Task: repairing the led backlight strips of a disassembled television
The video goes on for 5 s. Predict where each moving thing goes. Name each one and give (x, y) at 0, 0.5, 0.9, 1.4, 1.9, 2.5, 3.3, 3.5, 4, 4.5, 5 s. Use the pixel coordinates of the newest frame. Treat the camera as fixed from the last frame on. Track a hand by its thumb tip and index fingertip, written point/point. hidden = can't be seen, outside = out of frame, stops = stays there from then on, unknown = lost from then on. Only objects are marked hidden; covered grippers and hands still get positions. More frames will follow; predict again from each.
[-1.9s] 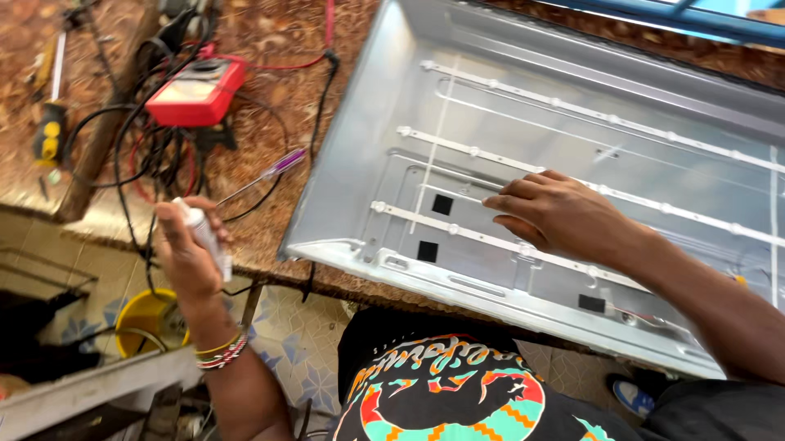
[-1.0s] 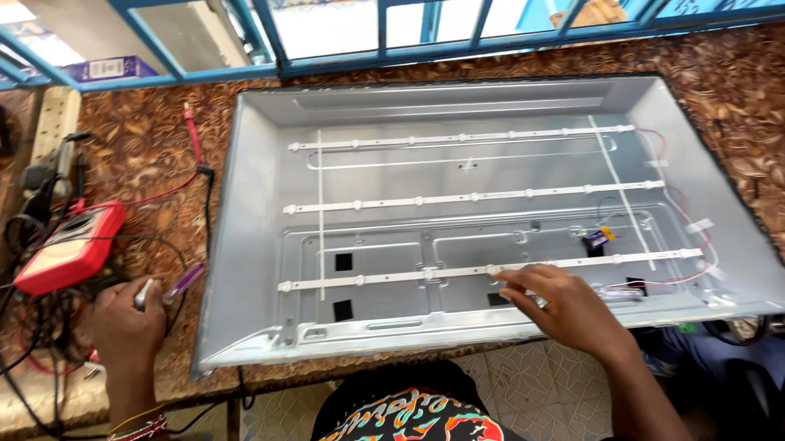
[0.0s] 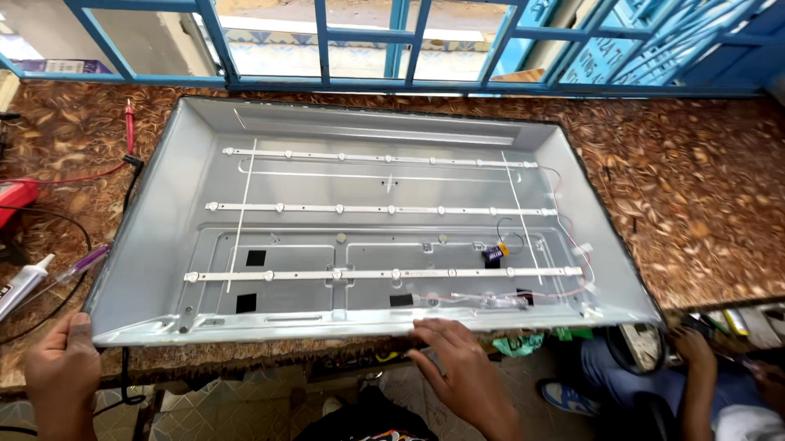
purple and yellow 9V battery with leads: (495, 252) (495, 252) (495, 252) (495, 252) (495, 252) (495, 252) (495, 252) (495, 252) (495, 252) (499, 256) (638, 210)
left hand: (80, 317)/(84, 311) (65, 418)/(85, 393) (354, 424)/(359, 425) (463, 363)/(471, 346) (485, 306)/(496, 301) (403, 316)/(409, 302) (422, 337)/(433, 323) (440, 339)/(438, 326) (394, 315)/(397, 314) (414, 311)/(417, 309) (420, 315)/(423, 313)
right hand: (411, 356)/(409, 330) (450, 373)/(449, 360) (354, 434)/(350, 423) (465, 354)/(461, 330) (475, 308)/(469, 287) (401, 310)/(392, 291) (427, 329)/(418, 302) (440, 331)/(439, 295) (505, 267)/(521, 246) (495, 266)/(508, 254) (632, 216)/(647, 207)

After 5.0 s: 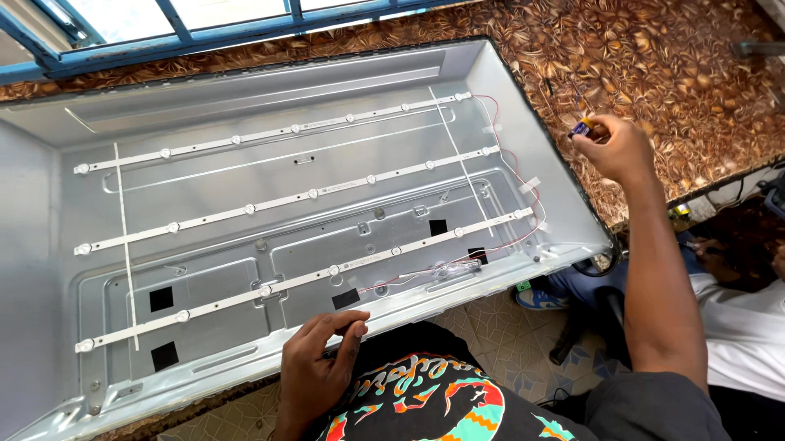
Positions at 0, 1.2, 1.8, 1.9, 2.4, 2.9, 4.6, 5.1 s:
left hand: (360, 325)/(364, 319) (346, 322)/(351, 315) outside outside outside outside outside outside
right hand: (575, 138)/(591, 122) (565, 142)/(567, 137) unknown

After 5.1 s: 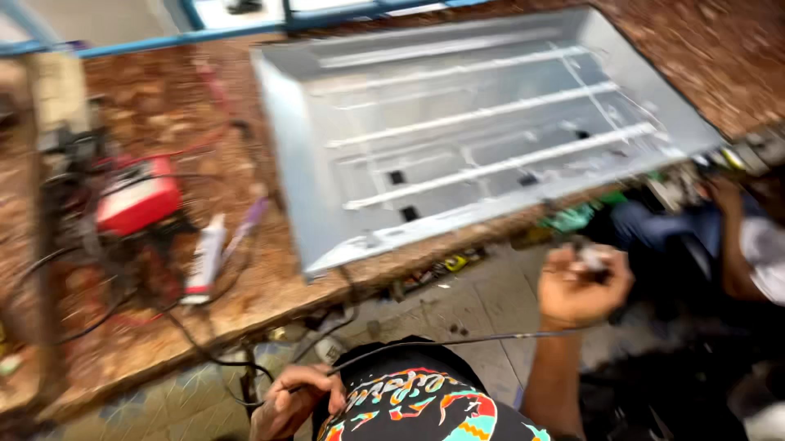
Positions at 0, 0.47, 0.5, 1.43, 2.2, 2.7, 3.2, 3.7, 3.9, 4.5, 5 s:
corded soldering iron: (591, 260) (533, 263) (534, 263) hidden hidden hidden hidden (696, 326) (646, 345) (439, 335) (248, 390)
left hand: (281, 401)/(324, 388) (349, 373)/(371, 354) (345, 377)/(366, 357) (160, 371)/(187, 354) (142, 280)/(141, 261) (126, 279)/(124, 254) (233, 332)/(240, 315) (271, 340)/(264, 310) (445, 355)/(459, 331) (432, 357)/(448, 356) (285, 391)/(299, 377)
right hand: (611, 259)/(599, 272) (556, 257)/(547, 264) (556, 256)/(547, 264) unknown

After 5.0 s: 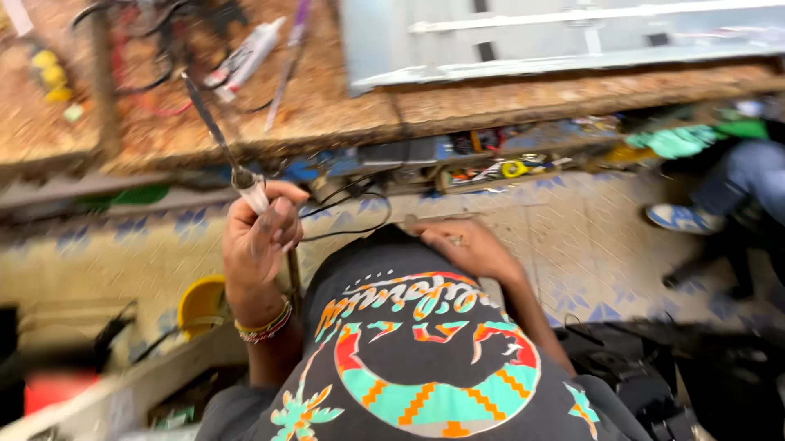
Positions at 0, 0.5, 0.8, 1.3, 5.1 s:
corded soldering iron: (250, 190) (262, 225) (380, 186) (432, 202) hidden
left hand: (286, 203)/(304, 197) (284, 216)/(305, 207) (370, 193)/(415, 203) (433, 191)/(447, 214) unknown
right hand: (427, 237)/(412, 230) (408, 234)/(393, 212) (420, 248)/(407, 237) (451, 238)/(432, 227) outside

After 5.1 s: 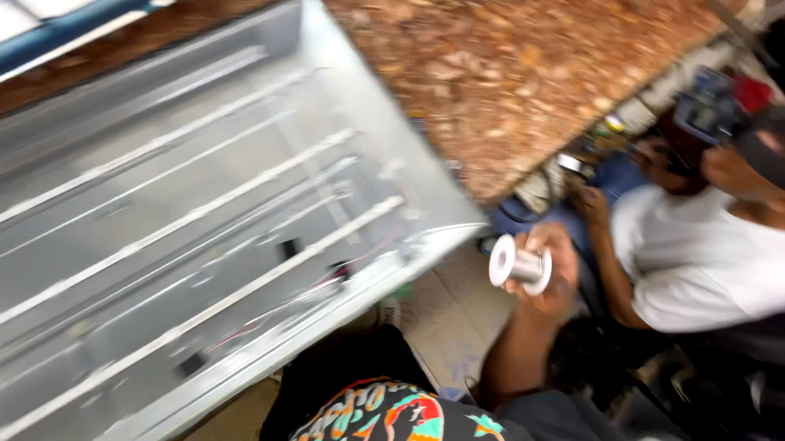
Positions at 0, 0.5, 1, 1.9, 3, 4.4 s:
solder wire spool with orange label: (520, 265) outside outside (86, 347) outside outside
right hand: (535, 270)/(527, 248) (31, 374)/(35, 362) outside outside outside outside

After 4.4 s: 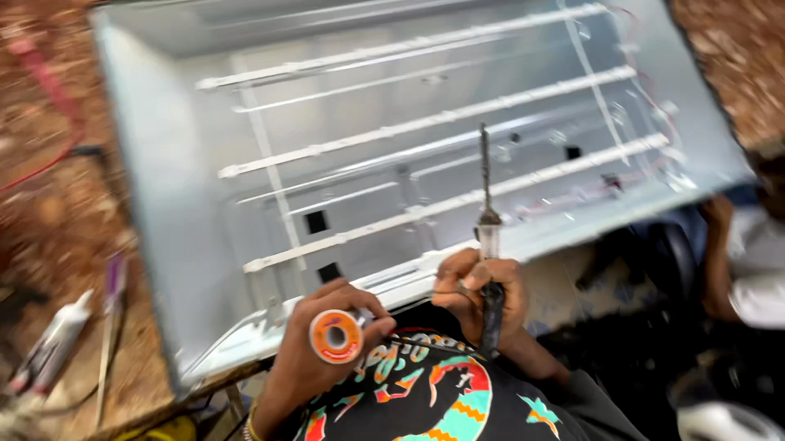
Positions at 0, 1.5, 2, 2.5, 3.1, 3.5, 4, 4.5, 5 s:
corded soldering iron: (489, 239) hidden hidden (753, 227) (682, 275) (655, 222) (635, 216) (617, 216) (612, 215)
solder wire spool with orange label: (336, 336) (270, 433) outside (331, 314) (493, 165) (505, 167) stops
left hand: (395, 322)/(381, 321) (319, 439)/(298, 429) outside (390, 323)/(372, 320) (492, 173)/(499, 166) (494, 178)/(502, 166) (497, 175)/(505, 161) stops

